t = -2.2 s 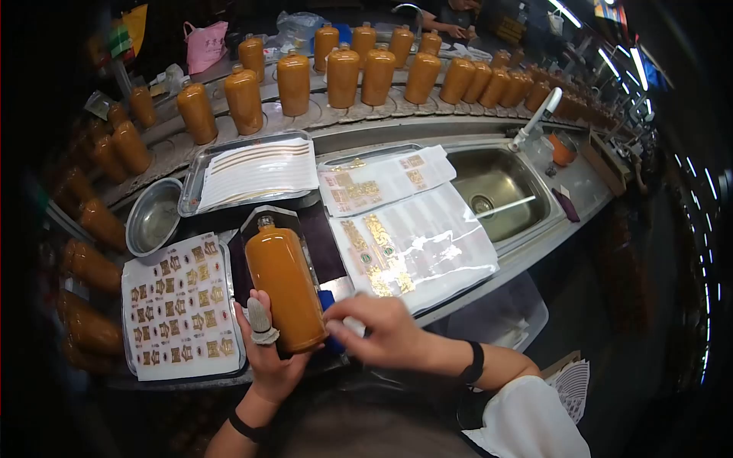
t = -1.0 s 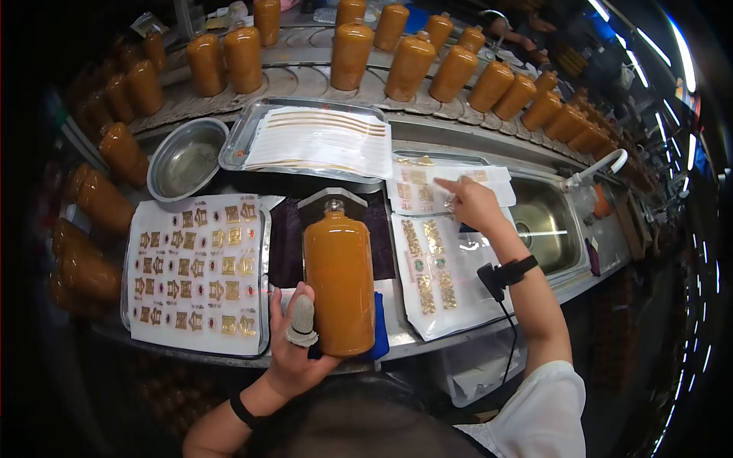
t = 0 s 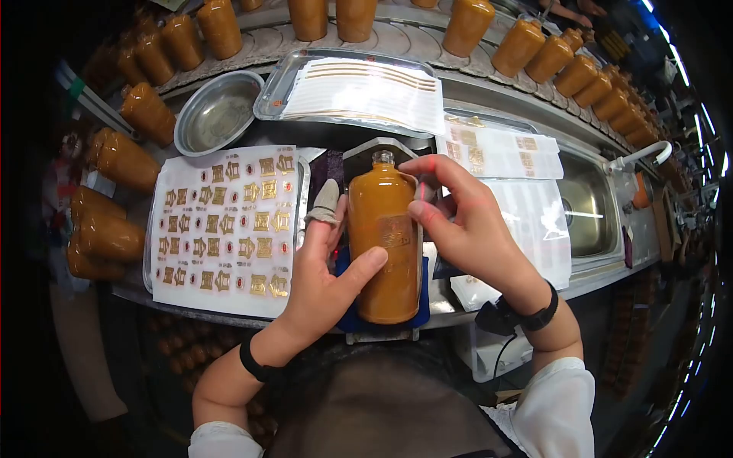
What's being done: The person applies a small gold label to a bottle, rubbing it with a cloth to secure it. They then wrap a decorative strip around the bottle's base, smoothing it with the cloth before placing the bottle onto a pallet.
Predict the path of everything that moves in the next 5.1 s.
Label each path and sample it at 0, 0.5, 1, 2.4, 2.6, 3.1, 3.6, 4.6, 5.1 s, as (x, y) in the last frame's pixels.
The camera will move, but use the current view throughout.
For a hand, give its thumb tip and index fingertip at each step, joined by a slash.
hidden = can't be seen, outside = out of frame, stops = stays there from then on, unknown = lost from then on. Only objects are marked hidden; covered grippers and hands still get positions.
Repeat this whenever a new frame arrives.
amber ceramic bottle: (384, 240) (388, 236) (385, 230) (380, 222) stops
small gold label: (395, 234) (392, 228) (390, 222) (386, 211) (384, 210) (386, 211) (379, 204) (376, 212) (379, 213)
left hand: (378, 254)/(347, 195) (384, 231)/(361, 193) (378, 233)/(357, 189) (376, 227)/(355, 189) (373, 225)/(351, 185) (362, 219)/(348, 183) (372, 215)/(354, 185) (367, 226)/(344, 183) (367, 212)/(350, 179)
right hand: (420, 210)/(415, 177) (407, 210)/(425, 185) (399, 227)/(420, 184) (395, 214)/(416, 196) (393, 212)/(414, 193) (409, 205)/(417, 190) (387, 211)/(408, 189) (391, 225)/(410, 194) (387, 211)/(409, 191)

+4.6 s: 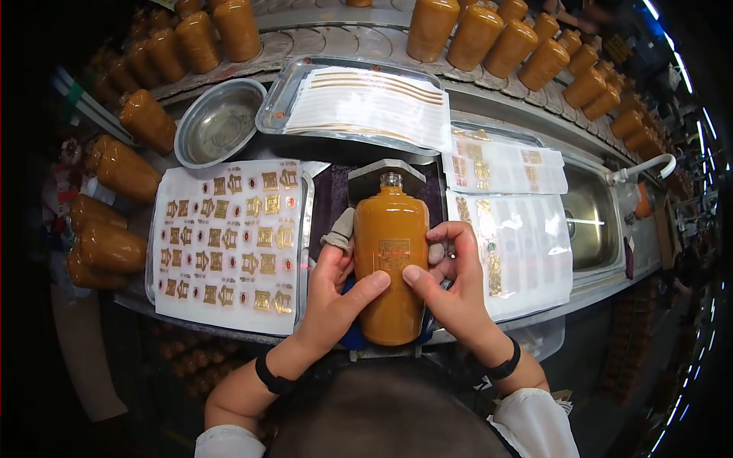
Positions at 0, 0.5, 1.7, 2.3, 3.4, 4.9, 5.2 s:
amber ceramic bottle: (392, 263) (393, 266) (386, 269) (387, 268) (399, 278) (180, 410) (237, 380)
dark blue squeegee: hidden hidden (394, 320) (386, 328) (421, 290) (307, 410) hidden
left hand: (384, 276)/(358, 217) (385, 261)/(366, 214) (363, 281)/(353, 229) (355, 278)/(357, 234) (367, 293)/(373, 258) (165, 400)/(160, 408) (232, 376)/(228, 383)
right hand: (409, 270)/(431, 235) (406, 258)/(430, 234) (406, 342)/(390, 339) (410, 307)/(390, 303) (408, 292)/(418, 276) (312, 413)/(284, 400) outside

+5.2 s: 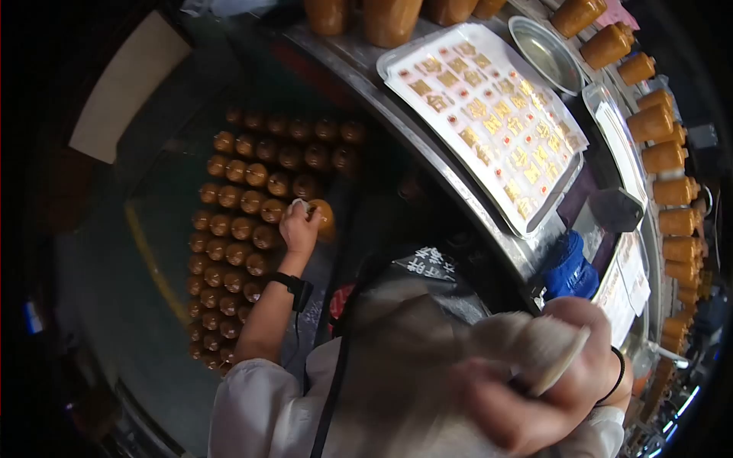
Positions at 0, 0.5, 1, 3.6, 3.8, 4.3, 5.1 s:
amber ceramic bottle: (320, 218) (325, 193) (331, 189) hidden hidden hidden hidden
amber ceramic bottle: hidden hidden hidden hidden (613, 194) (596, 278) (598, 258)
left hand: (319, 210)/(306, 213) (321, 184)/(317, 180) (331, 182)/(325, 180) unknown
right hand: (465, 355)/(471, 356) (421, 267)/(389, 238) (418, 216)/(385, 206) unknown

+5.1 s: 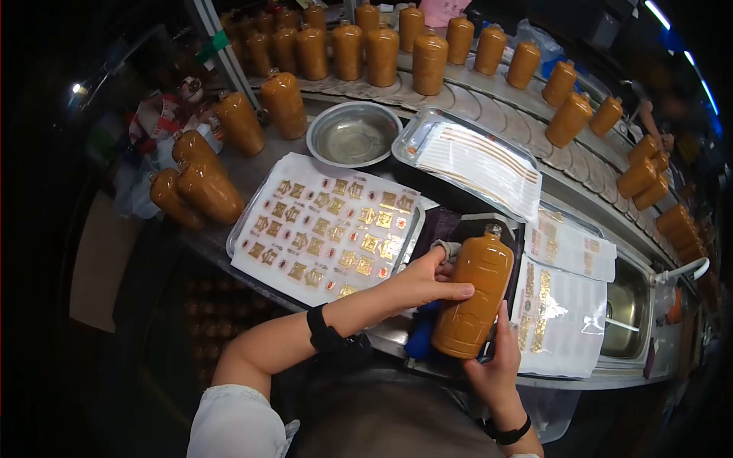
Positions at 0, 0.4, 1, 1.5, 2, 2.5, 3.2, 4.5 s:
gold character decal with red seal: (292, 190) (290, 179) (288, 162) (398, 243) (513, 279) (503, 271) (502, 270) (495, 272)
left hand: (472, 288)/(464, 254) (312, 195)/(301, 175) (293, 150)/(295, 141) (371, 235)/(383, 212) (492, 255)/(497, 234) stops
right hand: (465, 352)/(505, 302) (466, 351)/(505, 301) (464, 351)/(504, 301) (469, 351)/(507, 299) (496, 325)/(523, 284) (477, 307)/(518, 270) (477, 307)/(517, 270) (483, 303)/(513, 269)

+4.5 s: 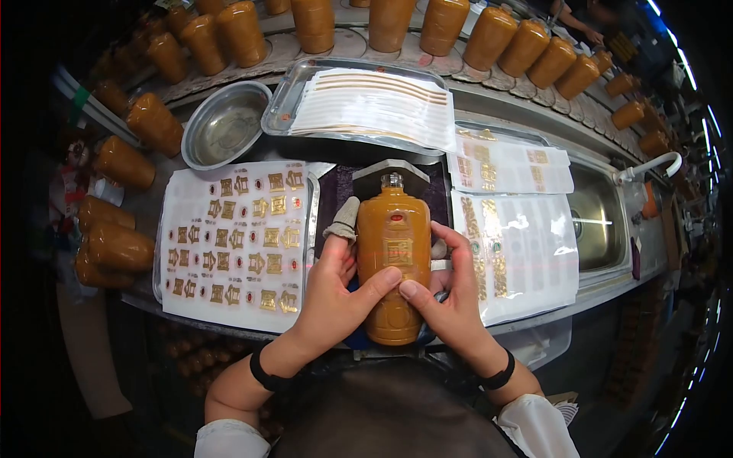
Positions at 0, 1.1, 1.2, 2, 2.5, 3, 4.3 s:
right hand: (402, 285)/(434, 227) (407, 243)/(431, 212) (407, 243)/(431, 212) (414, 211)/(424, 197) (404, 226)/(424, 201) (406, 224)/(422, 201) (408, 288)/(430, 234)

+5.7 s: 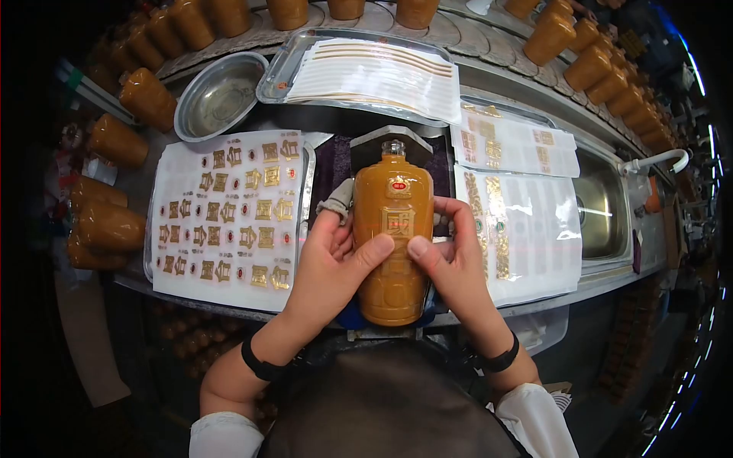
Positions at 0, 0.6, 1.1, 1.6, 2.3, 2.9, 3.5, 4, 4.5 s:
dark blue squeegee: hidden hidden hidden hidden (423, 178) (418, 211) (414, 263) (477, 230) (447, 286)
left hand: (388, 237)/(362, 189) (395, 262)/(363, 194) (390, 257)/(359, 194) (392, 263)/(361, 196) (389, 276)/(355, 197) (381, 267)/(353, 198) (380, 244)/(366, 207) (390, 287)/(387, 238) (401, 264)/(403, 223)
right hand: (408, 240)/(430, 204) (409, 257)/(429, 204) (421, 253)/(432, 205) (415, 253)/(431, 204) (420, 186)/(429, 165) (426, 226)/(418, 211) (420, 300)/(413, 297) (466, 228)/(482, 222) (445, 279)/(461, 261)

